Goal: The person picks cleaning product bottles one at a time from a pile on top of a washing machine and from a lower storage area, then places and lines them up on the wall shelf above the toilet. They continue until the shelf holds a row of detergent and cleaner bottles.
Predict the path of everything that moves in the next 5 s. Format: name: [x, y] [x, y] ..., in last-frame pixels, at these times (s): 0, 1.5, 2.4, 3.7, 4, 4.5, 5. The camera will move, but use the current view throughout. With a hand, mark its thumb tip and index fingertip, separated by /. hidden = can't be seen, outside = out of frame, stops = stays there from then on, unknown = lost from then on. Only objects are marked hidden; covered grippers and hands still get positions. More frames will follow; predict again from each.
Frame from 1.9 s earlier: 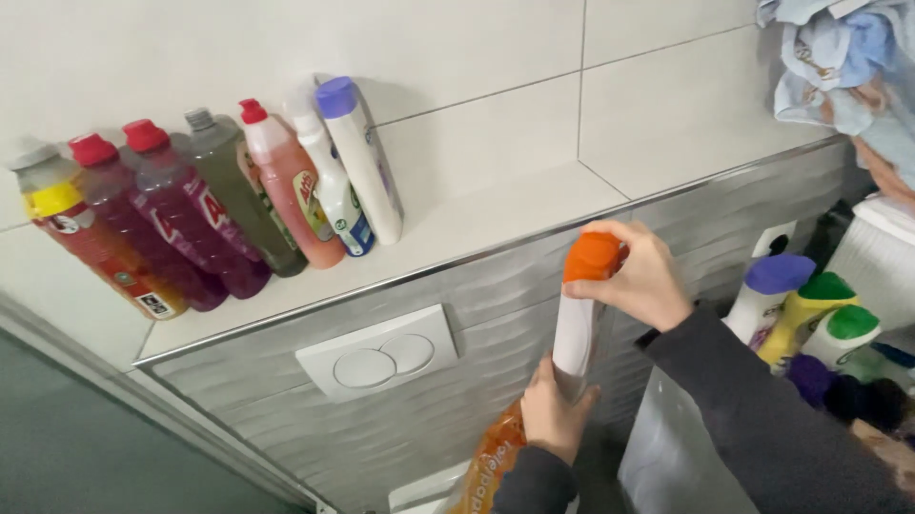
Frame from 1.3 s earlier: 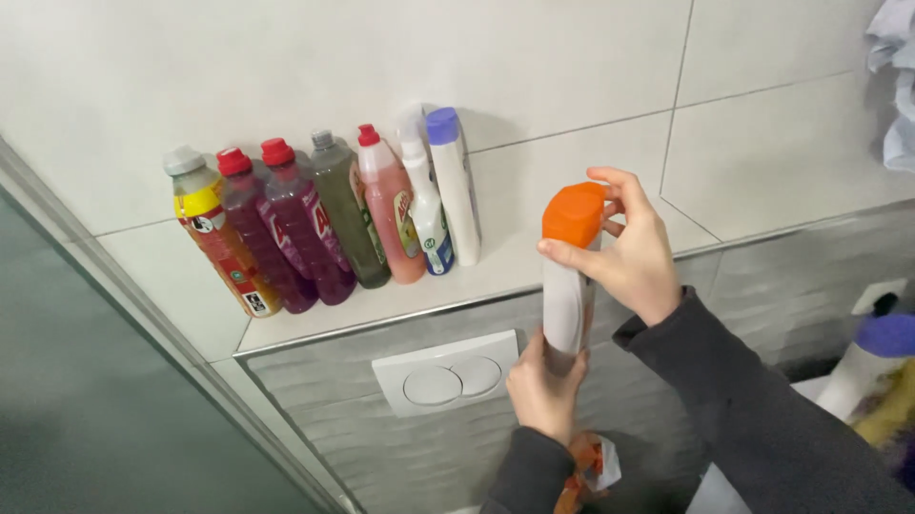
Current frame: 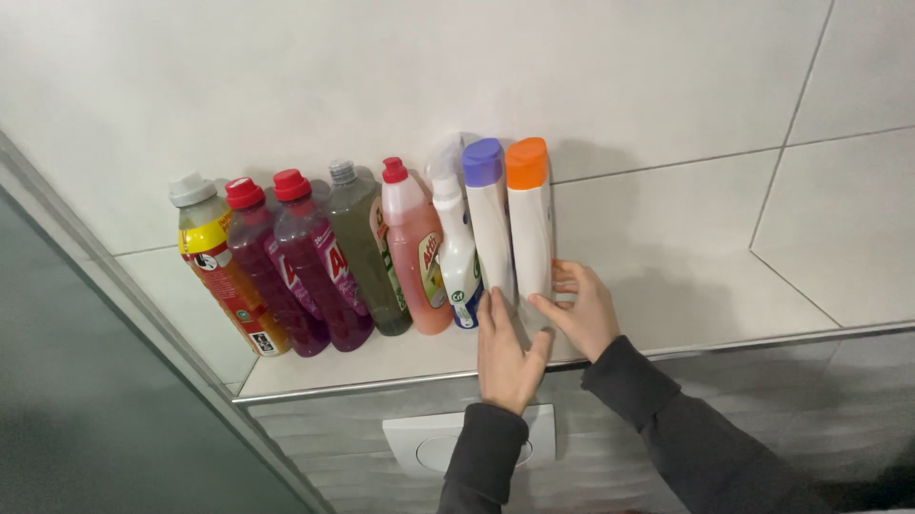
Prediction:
white bottle with purple cap: outside outside outside outside outside [767, 496] [686, 359]
left hand: [546, 335]/[496, 289] [553, 411]/[540, 363] [751, 488]/[760, 456] [820, 498]/[818, 462] [783, 513]/[782, 478] outside/[692, 493] [652, 433]/[624, 384]
right hand: [527, 299]/[556, 264] [634, 359]/[662, 305] outside outside outside [771, 465]/[828, 357] [679, 337]/[725, 247]

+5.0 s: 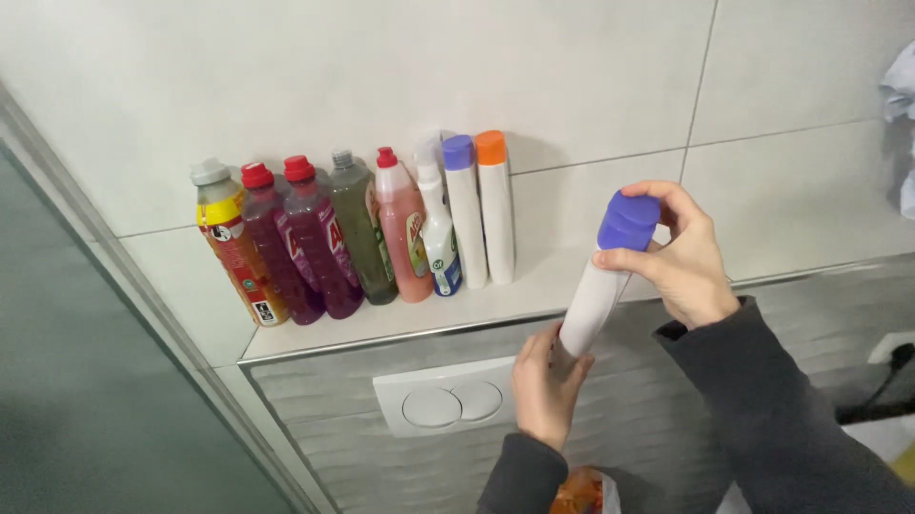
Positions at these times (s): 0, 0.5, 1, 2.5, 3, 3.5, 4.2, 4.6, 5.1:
white bottle with purple cap: [602, 283] [548, 239] [534, 214] [530, 207] stops
yellow bottle with green cap: [909, 461] [909, 461] [909, 461] [909, 461] [909, 461] [909, 461] outside outside [843, 406]
left hand: [587, 360]/[566, 323] [561, 302]/[533, 281] [546, 282]/[515, 269] [532, 353]/[501, 317] [622, 443]/[601, 400] [749, 441]/[735, 404] outside outside [844, 410]/[818, 374]
right hand: [595, 263]/[623, 198] [534, 211]/[555, 146] [538, 253]/[552, 234] [604, 322]/[612, 293] [733, 446]/[748, 413] outside outside outside [883, 439]/[894, 411]

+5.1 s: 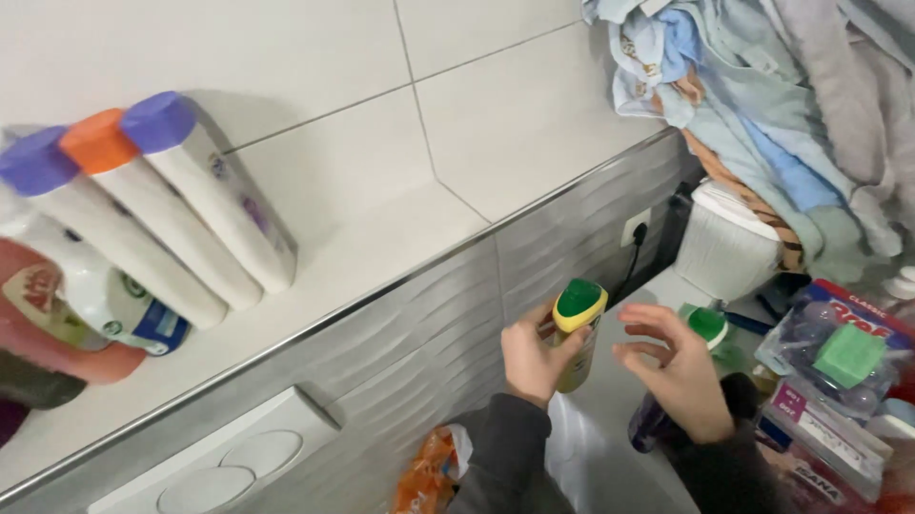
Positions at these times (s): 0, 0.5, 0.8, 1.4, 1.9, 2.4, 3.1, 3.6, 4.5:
yellow bottle with green cap: [576, 338] [443, 416] [384, 425] [302, 229] [264, 191] [262, 183] stops
left hand: [587, 329]/[566, 299] [457, 404]/[439, 365] [395, 412]/[378, 367] [264, 325]/[258, 299] [266, 323]/[265, 303] [273, 321]/[276, 304] [253, 342]/[253, 320] [338, 381]/[339, 361] [473, 392]/[478, 373]
right hand: [615, 348]/[620, 317] [458, 438]/[480, 383] [415, 432]/[441, 374] [336, 276]/[347, 221] [295, 227]/[300, 187] [301, 246]/[310, 206] [321, 248]/[335, 204] [473, 325]/[476, 283] [673, 358]/[714, 305]

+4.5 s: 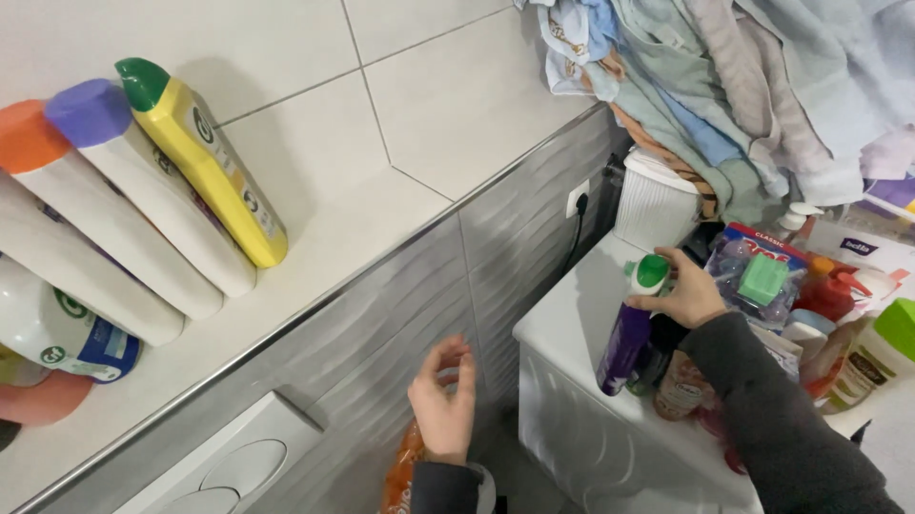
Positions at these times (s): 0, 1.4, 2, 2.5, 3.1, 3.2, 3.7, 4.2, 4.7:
white bottle with green cap and purple label: [639, 297] [608, 293] [517, 288] [373, 284] [286, 180] [278, 176] [273, 168] [266, 156] [255, 154]
left hand: [464, 357]/[465, 340] [445, 365]/[449, 355] [529, 343]/[486, 314] [431, 333]/[406, 341] [345, 284]/[283, 263] [324, 294]/[270, 278] [299, 312]/[270, 298] [303, 323]/[283, 307] [299, 329]/[281, 314]
right hand: [630, 303]/[656, 252] [606, 285]/[627, 247] [513, 275]/[520, 214] [366, 325]/[369, 213] [287, 240]/[287, 184] [284, 229]/[286, 180] [287, 227]/[299, 166] [301, 234]/[307, 198] [292, 233]/[298, 197]

